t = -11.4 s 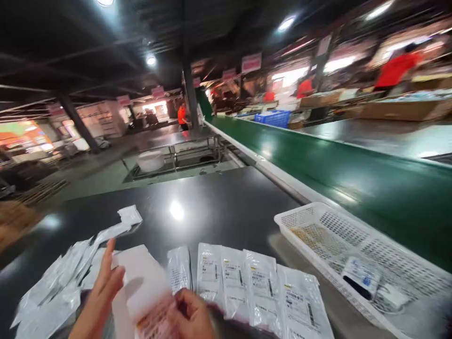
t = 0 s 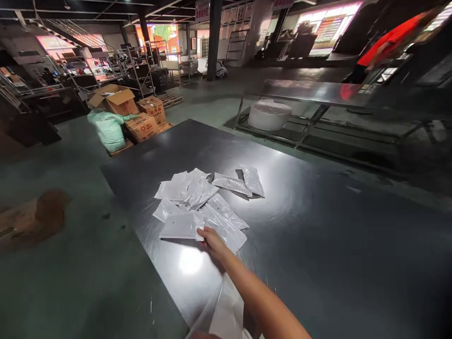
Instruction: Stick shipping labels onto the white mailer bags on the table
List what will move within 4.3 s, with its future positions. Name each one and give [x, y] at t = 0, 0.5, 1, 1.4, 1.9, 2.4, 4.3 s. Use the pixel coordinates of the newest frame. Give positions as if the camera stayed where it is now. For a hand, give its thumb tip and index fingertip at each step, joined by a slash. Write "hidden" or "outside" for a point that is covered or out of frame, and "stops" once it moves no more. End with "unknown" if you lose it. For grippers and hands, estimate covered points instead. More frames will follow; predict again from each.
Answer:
strip of shipping labels: hidden outside outside outside outside [186, 297] [232, 310]
white mailer bag: [184, 226] outside outside outside stops
right hand: [199, 226]/[201, 235] outside outside outside unknown

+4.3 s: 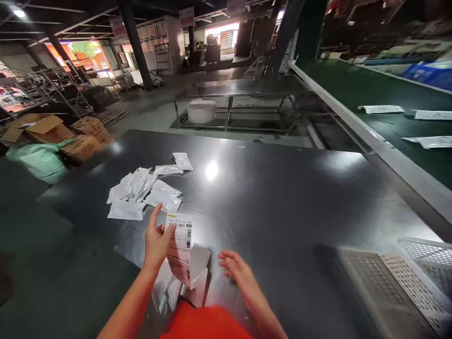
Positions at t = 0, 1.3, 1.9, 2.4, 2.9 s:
strip of shipping labels: [180, 247] [181, 283] stops
white mailer bag: [162, 202] [169, 201] [235, 219] [227, 229] [235, 242]
white mailer bag: [167, 189] [173, 189] [254, 212] [252, 236] [270, 246]
left hand: [175, 223]/[162, 205] [156, 215]/[157, 213] [224, 234]/[222, 238] [230, 232]/[222, 221] [203, 239]/[193, 228]
right hand: [233, 258]/[228, 253] [180, 194]/[181, 200] [248, 228]/[247, 235] [250, 246]/[254, 245] [268, 253]/[275, 254]

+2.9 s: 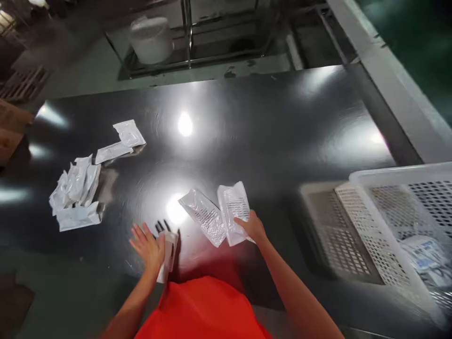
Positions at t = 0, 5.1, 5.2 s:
strip of shipping labels: [167, 256] hidden [166, 312]
white mailer bag: [235, 213] hidden [243, 201]
right hand: [235, 219]/[242, 215] [133, 334]/[143, 328] outside

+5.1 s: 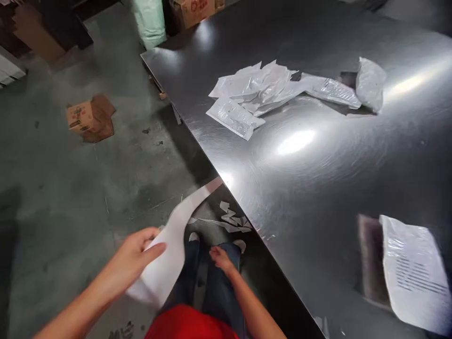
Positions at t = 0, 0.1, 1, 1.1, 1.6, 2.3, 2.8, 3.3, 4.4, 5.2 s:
strip of shipping labels: hidden [188, 249] outside outside outside outside outside [251, 267] [397, 257] [225, 198]
right hand: [208, 247]/[211, 250] [197, 275]/[200, 275] outside outside/[186, 330] outside outside outside outside/[384, 329] outside/[383, 325] outside/[381, 337]

